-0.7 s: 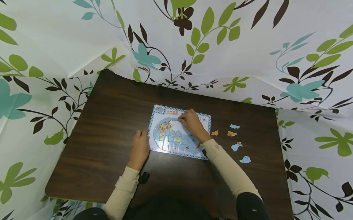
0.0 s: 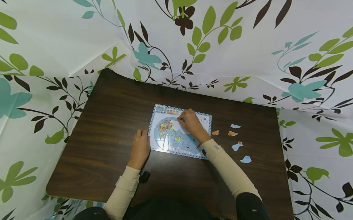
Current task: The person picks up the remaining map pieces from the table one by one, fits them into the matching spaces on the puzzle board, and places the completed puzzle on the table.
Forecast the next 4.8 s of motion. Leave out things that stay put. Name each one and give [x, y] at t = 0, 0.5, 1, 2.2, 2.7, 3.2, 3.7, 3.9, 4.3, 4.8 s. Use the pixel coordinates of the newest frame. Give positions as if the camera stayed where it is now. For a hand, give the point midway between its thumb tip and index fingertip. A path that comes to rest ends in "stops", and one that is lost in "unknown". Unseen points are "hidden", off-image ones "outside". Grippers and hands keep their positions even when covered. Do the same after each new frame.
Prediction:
small orange puzzle piece: [216, 133] [216, 133] [216, 133] [216, 133] [216, 133] [216, 133] [215, 133] [215, 133] [214, 132] [198, 125]
right hand: [176, 120] [176, 119] [178, 118] [227, 117] [216, 133] [216, 134] [217, 135] [217, 136] [216, 134] [200, 126]

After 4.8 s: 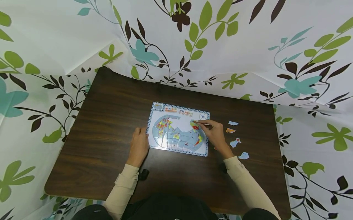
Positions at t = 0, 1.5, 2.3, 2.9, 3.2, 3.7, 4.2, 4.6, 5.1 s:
small orange puzzle piece: [196, 122] [170, 120] stops
right hand: [198, 124] [171, 120] [170, 121] [169, 120] [172, 117] [185, 113] [204, 111] [218, 115] [228, 121]

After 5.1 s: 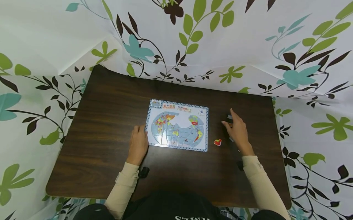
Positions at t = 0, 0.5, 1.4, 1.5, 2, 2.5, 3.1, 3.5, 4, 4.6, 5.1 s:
long orange puzzle piece: [229, 125] [229, 125] [227, 125] [227, 125] [227, 126] [221, 122] [205, 114] [195, 112] [182, 117] [176, 117] [175, 117]
right hand: [227, 116] [230, 126] [230, 126] [230, 125] [230, 127] [224, 124] [206, 115] [195, 113] [182, 117] [176, 118] [176, 117]

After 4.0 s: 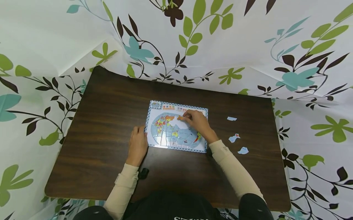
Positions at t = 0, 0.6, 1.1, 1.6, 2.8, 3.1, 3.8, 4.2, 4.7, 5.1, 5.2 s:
long orange puzzle piece: [181, 118] [175, 118] [174, 118] [173, 118] [177, 118] stops
red and yellow puzzle piece: [218, 143] [218, 143] [218, 143] [218, 143] [218, 143] [218, 143] [218, 143] [217, 143] [213, 142] [202, 134] [197, 131]
right hand: [181, 118] [176, 119] [175, 119] [175, 120] [184, 119] [205, 123] [219, 143] [219, 143] [216, 141] [205, 132] [200, 129]

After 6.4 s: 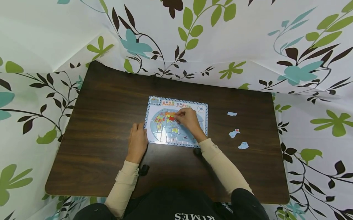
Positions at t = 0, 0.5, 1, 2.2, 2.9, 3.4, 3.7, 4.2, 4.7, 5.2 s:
light blue strip puzzle piece: [232, 114] [232, 114] [232, 114] [232, 114] [232, 114] [231, 114] [231, 114] [231, 112] [213, 106] [193, 108]
right hand: [173, 116] [172, 117] [171, 119] [208, 108] [234, 109] [236, 113] [235, 114] [235, 112] [216, 106] [196, 107]

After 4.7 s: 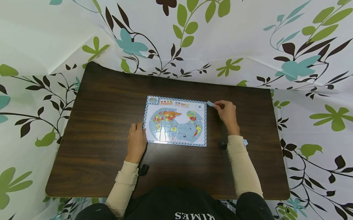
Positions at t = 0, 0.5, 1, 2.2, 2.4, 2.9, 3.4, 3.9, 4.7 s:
light blue strip puzzle piece: [211, 104] [191, 106] [184, 109] stops
right hand: [214, 104] [194, 105] [186, 108] [184, 108] [192, 104] [212, 98] [241, 109] [247, 123] [236, 129]

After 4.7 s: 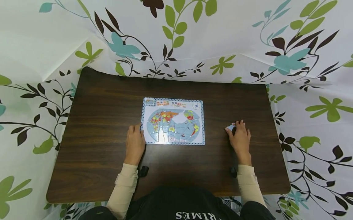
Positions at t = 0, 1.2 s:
blue puzzle piece with red mark: [231, 127] [221, 126]
right hand: [233, 126] [226, 123]

